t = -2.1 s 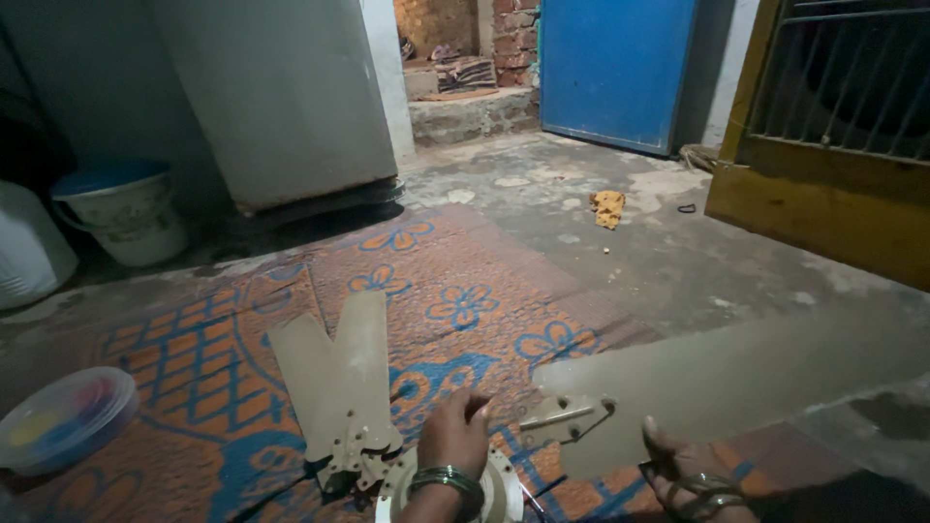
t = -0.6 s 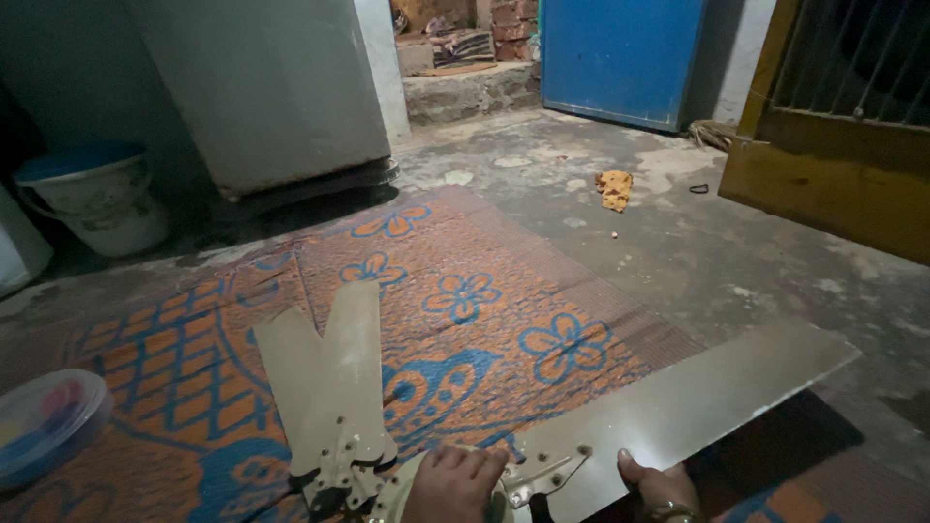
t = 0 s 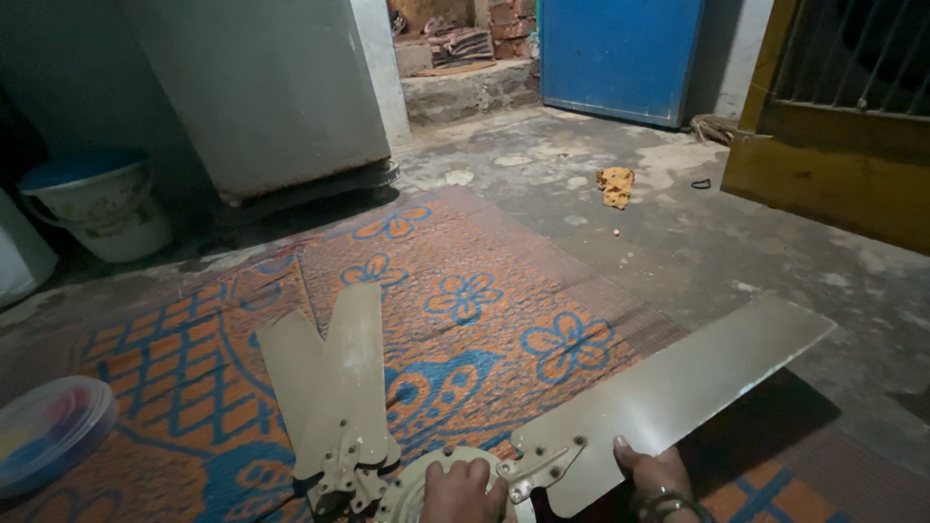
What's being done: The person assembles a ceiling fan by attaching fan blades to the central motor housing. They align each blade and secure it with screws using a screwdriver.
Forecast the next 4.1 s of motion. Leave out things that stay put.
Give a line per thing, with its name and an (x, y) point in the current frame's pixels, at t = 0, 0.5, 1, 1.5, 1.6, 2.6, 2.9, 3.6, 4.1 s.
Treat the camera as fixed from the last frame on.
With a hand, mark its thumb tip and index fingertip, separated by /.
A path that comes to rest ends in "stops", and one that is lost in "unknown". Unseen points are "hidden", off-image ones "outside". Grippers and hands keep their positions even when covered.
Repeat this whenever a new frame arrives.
beige fan blade: (673, 395) (644, 397) (639, 379) (639, 392) (638, 385) (632, 400) stops
left hand: (494, 509)/(498, 488) (494, 520)/(490, 495) (491, 522)/(478, 509) outside/(483, 496) outside/(482, 501) outside/(482, 503) outside/(486, 498) (374, 452)/(363, 432) (328, 461)/(296, 468)
right hand: (617, 439)/(632, 430) (591, 455)/(598, 450) (581, 453)/(603, 449) (582, 450)/(597, 446) (585, 454)/(602, 453) (578, 461)/(589, 468) (556, 478)/(583, 490) (428, 472)/(421, 444) (394, 437)/(398, 430)

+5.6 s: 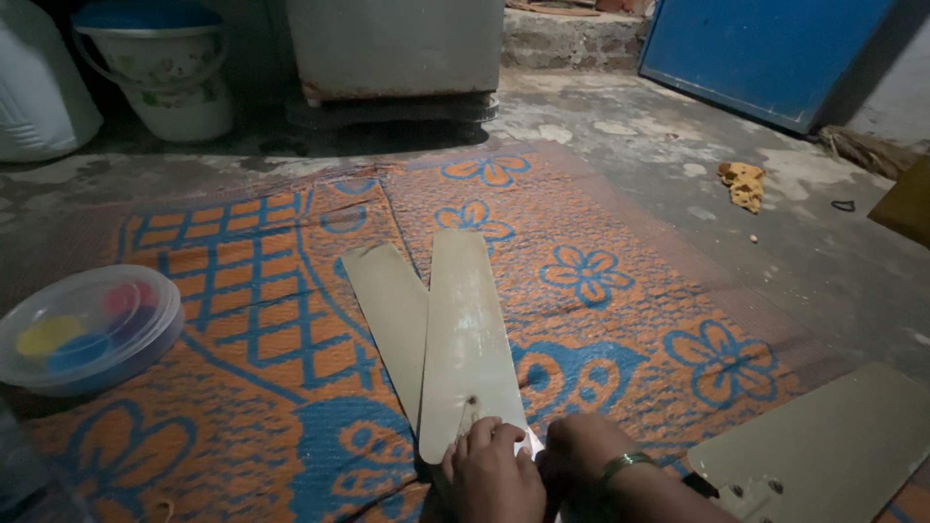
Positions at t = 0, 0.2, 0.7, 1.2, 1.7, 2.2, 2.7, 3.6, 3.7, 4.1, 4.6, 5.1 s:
small metal screw: hidden hidden (604, 419) (755, 496) (728, 470) (719, 488) (718, 493) (709, 487) (708, 488) (704, 486) hidden hidden
left hand: (524, 455)/(521, 437) (523, 454)/(518, 434) (515, 467)/(520, 440) (724, 505)/(707, 479) (706, 501)/(648, 477) (697, 501)/(674, 489) (693, 504)/(674, 491) (678, 485)/(679, 482) (682, 487)/(679, 487) (673, 497)/(667, 480) (707, 481)/(706, 458) (689, 488)/(671, 463)
right hand: (544, 464)/(560, 453) (540, 459)/(555, 453) (604, 418)/(610, 418) (765, 506)/(758, 507) (739, 476)/(737, 473) (741, 492)/(729, 482) (741, 505)/(728, 491) (724, 504)/(727, 499) (724, 500)/(715, 491) (733, 506)/(718, 485) (754, 513)/(729, 492) (737, 510)/(715, 491)

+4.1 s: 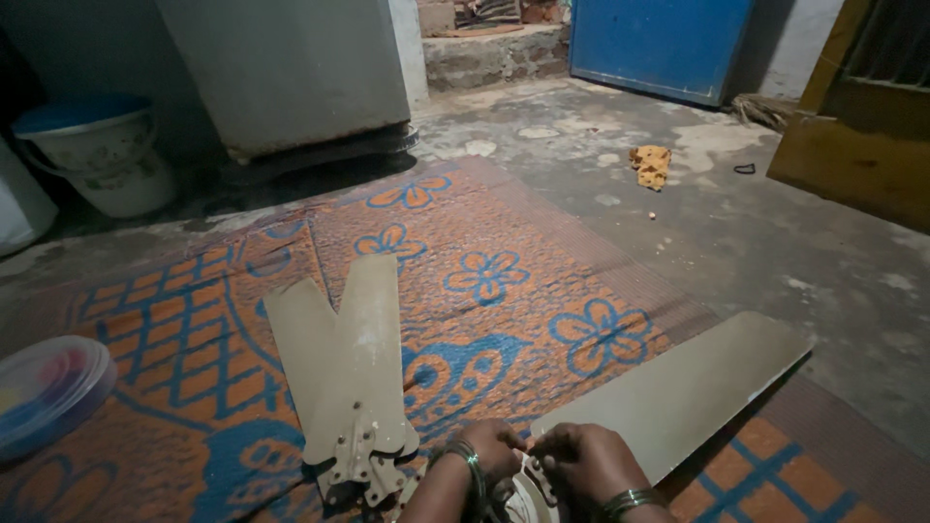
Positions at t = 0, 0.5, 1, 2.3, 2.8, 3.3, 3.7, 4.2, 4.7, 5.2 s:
beige fan blade: (680, 398) (680, 398) (680, 398) (682, 361) (685, 364) (690, 359) (690, 377) (684, 376) (686, 367) (685, 368)
left hand: (517, 467)/(522, 454) (522, 447)/(529, 427) (529, 456)/(519, 438) (541, 450)/(512, 461) (528, 446)/(525, 449) (532, 451)/(522, 447) (533, 448)/(523, 457) (542, 444)/(518, 436) (533, 436)/(540, 457) (537, 440)/(527, 433)
right hand: (550, 465)/(541, 449) (554, 467)/(539, 453) (558, 469)/(544, 455) (631, 431)/(647, 428) (635, 432)/(652, 432) (642, 429)/(656, 427) (641, 434)/(659, 432) (636, 433)/(650, 431) stops

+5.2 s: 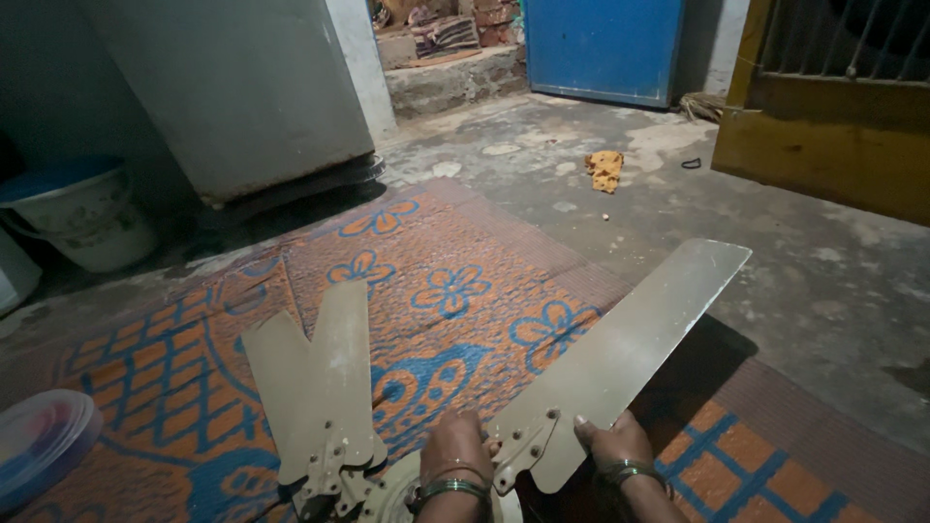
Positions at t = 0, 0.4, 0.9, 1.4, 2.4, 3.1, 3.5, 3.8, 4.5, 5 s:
left hand: (481, 440)/(472, 435) (483, 440)/(484, 443) (488, 459)/(486, 450) (483, 465)/(479, 458) (474, 453)/(476, 447) (472, 464)/(472, 450) (467, 451)/(469, 453) (482, 476)/(475, 451) (480, 468)/(478, 444) (478, 463)/(477, 453)

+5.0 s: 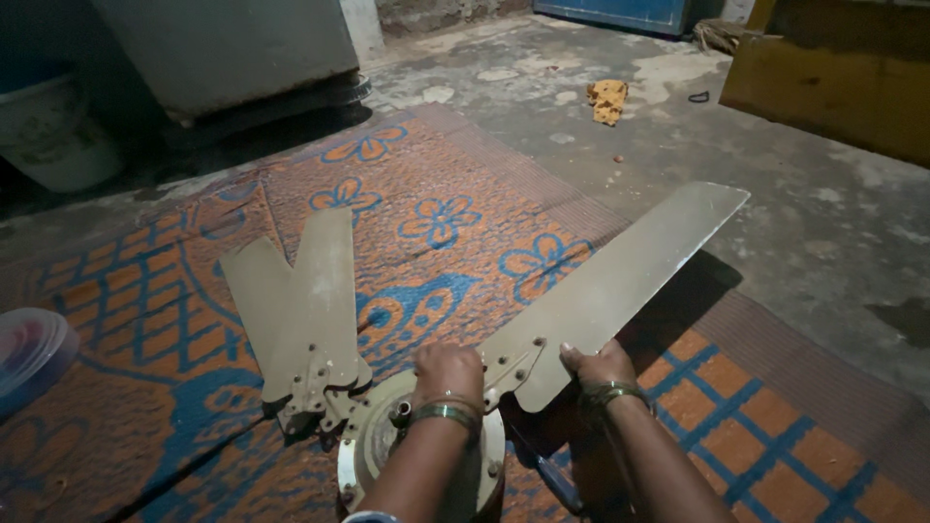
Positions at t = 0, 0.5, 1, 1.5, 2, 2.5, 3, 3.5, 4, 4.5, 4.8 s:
beige fan blade: (616, 291) (620, 294) (620, 297) (618, 295) (614, 322) stops
small metal screw: hidden hidden hidden hidden hidden hidden hidden hidden hidden (395, 338) (469, 356)
left hand: (462, 383)/(461, 375) (465, 391)/(462, 373) (469, 375)/(459, 374) (464, 399)/(451, 370) (463, 378)/(447, 374) (462, 356)/(469, 344) (365, 360)/(372, 349) (317, 395)/(321, 385) (320, 389)/(326, 383) (325, 403)/(330, 392) (385, 381)/(384, 366)
right hand: (563, 350)/(578, 345) (565, 350)/(577, 348) (561, 348)/(570, 344) (562, 352)/(575, 352) (562, 366)/(576, 365) (561, 377)/(632, 357) (448, 386)/(447, 356) (379, 366)/(379, 358) (375, 378)/(391, 369) (397, 339)/(406, 334) (472, 360)/(477, 354)

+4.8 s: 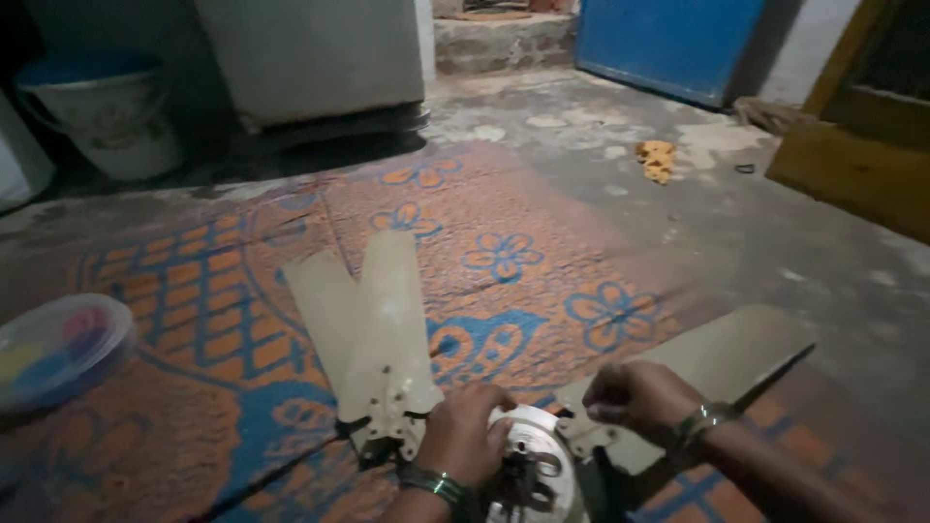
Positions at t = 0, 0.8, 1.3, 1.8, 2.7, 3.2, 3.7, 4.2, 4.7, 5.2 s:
beige fan blade: (690, 375) (690, 375) (698, 378) (686, 374) (677, 335) (684, 339) (686, 340) (686, 345) (683, 341) (694, 343)
small metal screw: (587, 407) (597, 440) (648, 409) (649, 418) (660, 405) (660, 410) (658, 414) (656, 416) (653, 413) (666, 419)
left hand: (508, 423)/(507, 407) (572, 446)/(572, 442) (574, 455)/(566, 456) (575, 448)/(574, 431) (594, 383)/(567, 365) (580, 392)/(572, 387) (570, 390)/(567, 374) (572, 391)/(569, 379) (574, 384)/(579, 376) (581, 385)/(585, 378)
right hand: (593, 412)/(594, 406) (610, 443)/(608, 431) (654, 417)/(659, 415) (657, 422)/(654, 424) (672, 407)/(667, 403) (672, 410)/(666, 409) (670, 416)/(664, 415) (669, 416)/(664, 414) (661, 411)/(659, 410) (670, 420)/(675, 420)

